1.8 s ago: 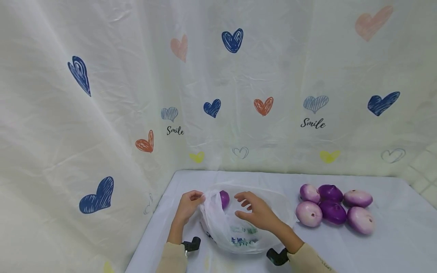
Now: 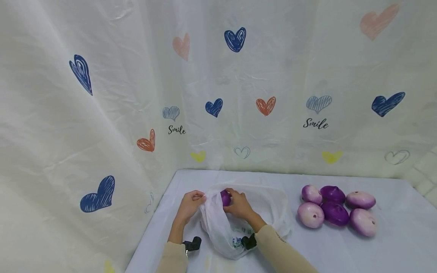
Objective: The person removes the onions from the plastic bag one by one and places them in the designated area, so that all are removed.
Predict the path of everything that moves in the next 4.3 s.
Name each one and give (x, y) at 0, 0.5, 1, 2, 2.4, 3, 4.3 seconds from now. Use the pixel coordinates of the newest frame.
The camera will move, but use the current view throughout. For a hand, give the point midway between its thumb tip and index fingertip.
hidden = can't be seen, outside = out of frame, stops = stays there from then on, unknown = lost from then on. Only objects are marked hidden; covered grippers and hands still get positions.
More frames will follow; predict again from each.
dark purple onion: (225, 199) (228, 200) (235, 203) (266, 203) (281, 206) (312, 212) (338, 232)
right hand: (229, 200) (234, 202) (242, 205) (274, 206) (290, 209) (324, 215) (350, 235)

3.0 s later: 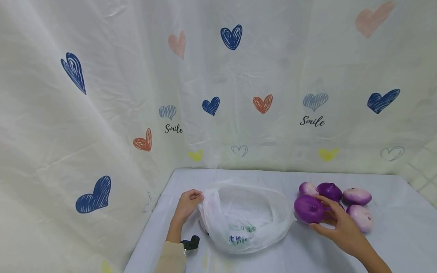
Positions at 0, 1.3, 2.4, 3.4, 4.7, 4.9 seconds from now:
dark purple onion: (309, 209) (335, 229) stops
right hand: (321, 212) (347, 231) (346, 231) (264, 210) (218, 213) (218, 213)

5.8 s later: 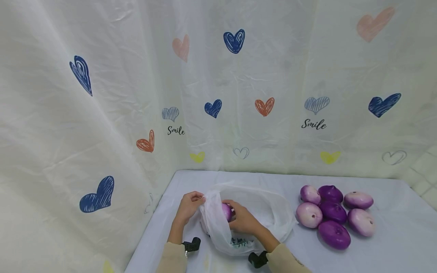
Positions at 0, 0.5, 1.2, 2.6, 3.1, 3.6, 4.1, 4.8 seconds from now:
pale pink-purple onion: (226, 212) (233, 210) (248, 214) (300, 218) (338, 221) (361, 231) (370, 239) (368, 244)
right hand: (228, 215) (237, 212) (253, 214) (307, 217) (347, 220) (371, 227) (380, 238) (378, 245)

